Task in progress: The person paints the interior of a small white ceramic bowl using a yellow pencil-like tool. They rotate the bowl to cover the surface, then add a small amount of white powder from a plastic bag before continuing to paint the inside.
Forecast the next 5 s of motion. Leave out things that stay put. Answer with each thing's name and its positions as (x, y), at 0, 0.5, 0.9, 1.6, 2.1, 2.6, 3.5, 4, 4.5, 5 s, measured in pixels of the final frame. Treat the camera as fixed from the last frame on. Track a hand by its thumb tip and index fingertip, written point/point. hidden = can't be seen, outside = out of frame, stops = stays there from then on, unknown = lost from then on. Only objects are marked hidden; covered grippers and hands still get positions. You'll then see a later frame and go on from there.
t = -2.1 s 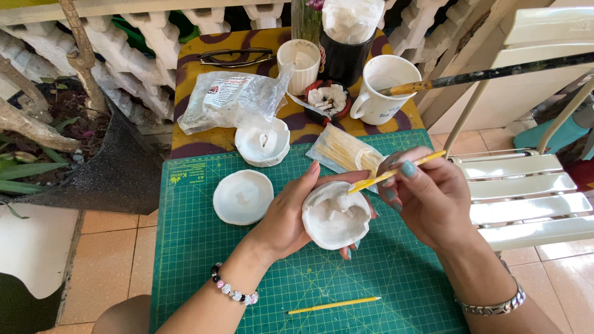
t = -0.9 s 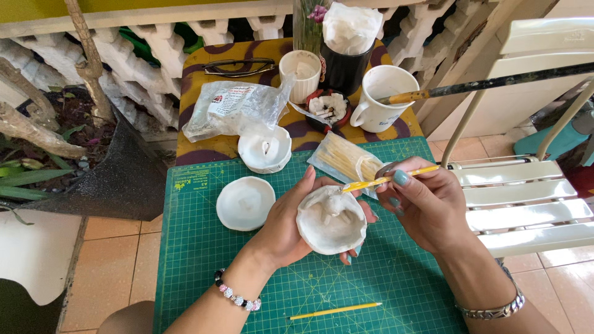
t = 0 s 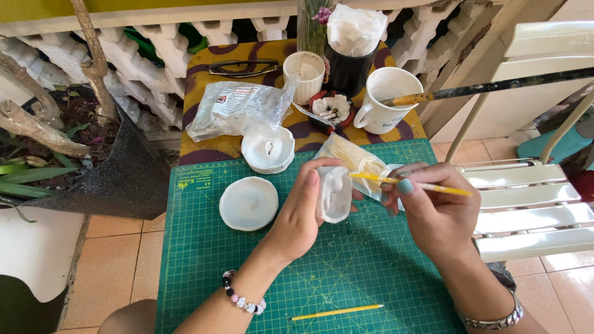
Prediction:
yellow sculpting tool with flat tip: (409, 184) (396, 199) (401, 199) (397, 209) (398, 211) (395, 212) stops
left hand: (308, 180)/(340, 165) (318, 186)/(343, 170) (320, 186)/(345, 171) (316, 185)/(338, 171) (316, 182)/(337, 167) (314, 182)/(337, 165) (314, 182)/(344, 168) (311, 181)/(342, 169) stops
right hand: (406, 184)/(408, 182) (382, 198)/(395, 197) (390, 197)/(399, 197) (384, 206)/(394, 211) (383, 208)/(394, 210) (380, 208)/(391, 213) (383, 209)/(393, 214) (382, 209)/(392, 214) stops

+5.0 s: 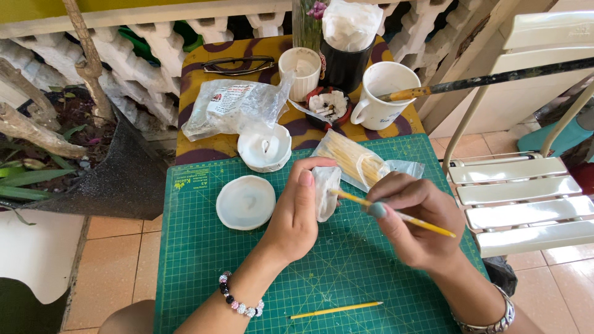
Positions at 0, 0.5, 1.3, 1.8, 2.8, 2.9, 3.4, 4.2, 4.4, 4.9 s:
small white clay bowl with sculpted figure: (326, 193) (325, 194) (324, 192) (324, 193) (331, 205) (331, 206) (332, 210) (335, 215) stops
yellow sculpting tool with flat tip: (392, 212) (391, 202) (386, 206) (386, 209) (396, 192) (397, 194) (393, 199) (396, 190) stops
left hand: (303, 176)/(332, 162) (305, 176)/(333, 164) (302, 173)/(331, 161) (302, 175)/(332, 164) (300, 172)/(346, 178) (303, 171)/(347, 179) (304, 170)/(353, 183) (317, 179)/(360, 192) stops
right hand: (375, 210)/(385, 210) (378, 199)/(387, 199) (373, 203)/(381, 204) (373, 206)/(380, 207) (382, 191)/(387, 189) (383, 194)/(387, 191) (378, 206)/(382, 199) (394, 187)/(384, 195) stops

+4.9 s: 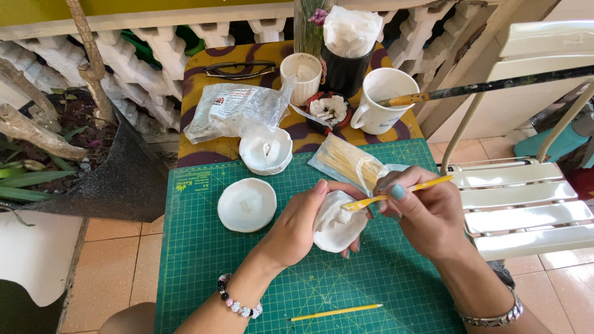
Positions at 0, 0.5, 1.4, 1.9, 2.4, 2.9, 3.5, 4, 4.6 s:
yellow sculpting tool with flat tip: (397, 192) (404, 196) (406, 197) (408, 191) (401, 195) (407, 193) (402, 200) (406, 194) (395, 208)
left hand: (320, 183)/(366, 198) (322, 182)/(368, 201) (331, 187)/(369, 213) (331, 187)/(367, 213) (330, 186)/(366, 201) (325, 184)/(362, 197) (325, 183)/(355, 201) (324, 183)/(355, 201) (324, 187)/(353, 214)
right hand: (394, 187)/(386, 194) (398, 193)/(393, 202) (399, 195)/(394, 206) (401, 190)/(397, 198) (393, 191)/(392, 204) (399, 192)/(395, 201) (388, 199)/(382, 205) (396, 192)/(391, 198) (383, 206)/(376, 210)

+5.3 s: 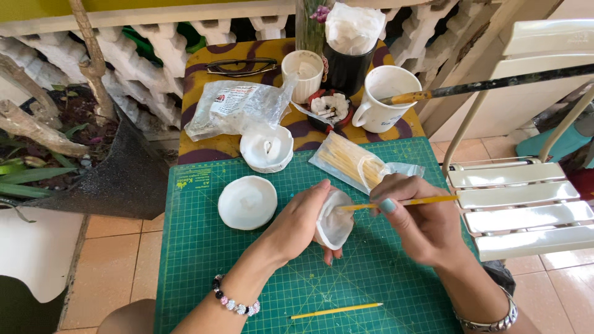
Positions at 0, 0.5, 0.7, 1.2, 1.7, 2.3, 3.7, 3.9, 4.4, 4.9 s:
small white clay bowl with sculpted figure: (335, 218) (337, 206) (338, 206) (338, 204) (337, 204) (337, 201) (328, 192) (330, 193) stops
yellow sculpting tool with flat tip: (397, 202) (414, 191) (401, 199) (408, 190) (404, 192) (405, 190) (390, 207) (393, 207) (392, 215) (416, 203)
left hand: (327, 187)/(353, 214) (326, 184)/(357, 185) (328, 184)/(360, 188) (322, 179)/(352, 181) (319, 183)/(346, 184) (320, 183)/(347, 183) (308, 173)/(328, 165) (310, 174)/(330, 166) (310, 173)/(331, 169) (309, 174)/(333, 170)
right hand: (381, 202)/(378, 209) (405, 189)/(403, 192) (389, 195)/(387, 201) (399, 187)/(397, 194) (393, 189)/(394, 198) (398, 186)/(396, 194) (379, 207)/(374, 201) (383, 206)/(378, 202) (379, 214)/(377, 213) (403, 195)/(396, 195)

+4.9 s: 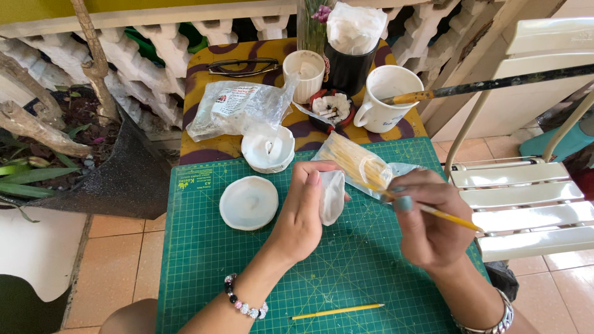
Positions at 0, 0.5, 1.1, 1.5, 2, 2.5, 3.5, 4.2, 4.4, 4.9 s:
small white clay bowl with sculpted figure: (331, 197) (328, 195) (319, 190) (325, 202) (326, 210) (321, 210) (328, 218) (327, 212) stops
yellow sculpting tool with flat tip: (416, 204) (428, 196) (373, 228) (434, 191) (429, 192) (426, 193) (410, 237) (373, 230) (373, 228) (405, 222)
left hand: (308, 175)/(332, 170) (303, 183)/(328, 163) (295, 175)/(318, 159) (291, 163)/(333, 174) (290, 164)/(338, 182) (289, 159)/(337, 185) (311, 181)/(342, 192) (307, 172)/(336, 183) (308, 171)/(336, 184) (307, 170)/(343, 185)
right hand: (403, 195)/(395, 195) (418, 191)/(404, 186) (365, 234)/(342, 219) (383, 180)/(405, 174) (401, 187)/(400, 174) (405, 192)/(394, 178) (406, 232)/(412, 218) (370, 236)/(369, 226) (372, 234)/(371, 223) (401, 223)/(402, 213)

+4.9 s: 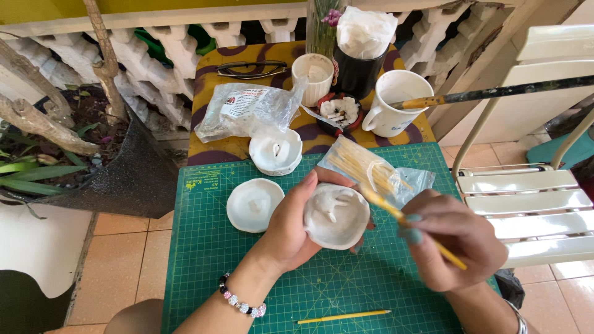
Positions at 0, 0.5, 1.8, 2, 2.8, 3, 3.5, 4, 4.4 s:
small white clay bowl with sculpted figure: (336, 216) (321, 208) (175, 110) stops
yellow sculpting tool with flat tip: (412, 227) hidden (338, 222) stops
clear plastic clay bag with printed label: (247, 110) (247, 110) (237, 99) (238, 101) (240, 105) (239, 102) (240, 107) stops
left hand: (317, 174)/(353, 190) (302, 167)/(334, 179) (130, 92)/(167, 85) (131, 92)/(169, 85) (130, 93)/(168, 86) (130, 92)/(167, 84) (131, 93)/(168, 86) (129, 95)/(164, 86) (130, 94)/(163, 85)
right hand: (411, 229)/(412, 220) (376, 212)/(358, 200) (258, 112)/(265, 111) (260, 112)/(266, 113) (259, 123)/(265, 117) (257, 121)/(262, 113) (267, 119)/(273, 121) (261, 121)/(272, 127) (272, 124)/(276, 122)

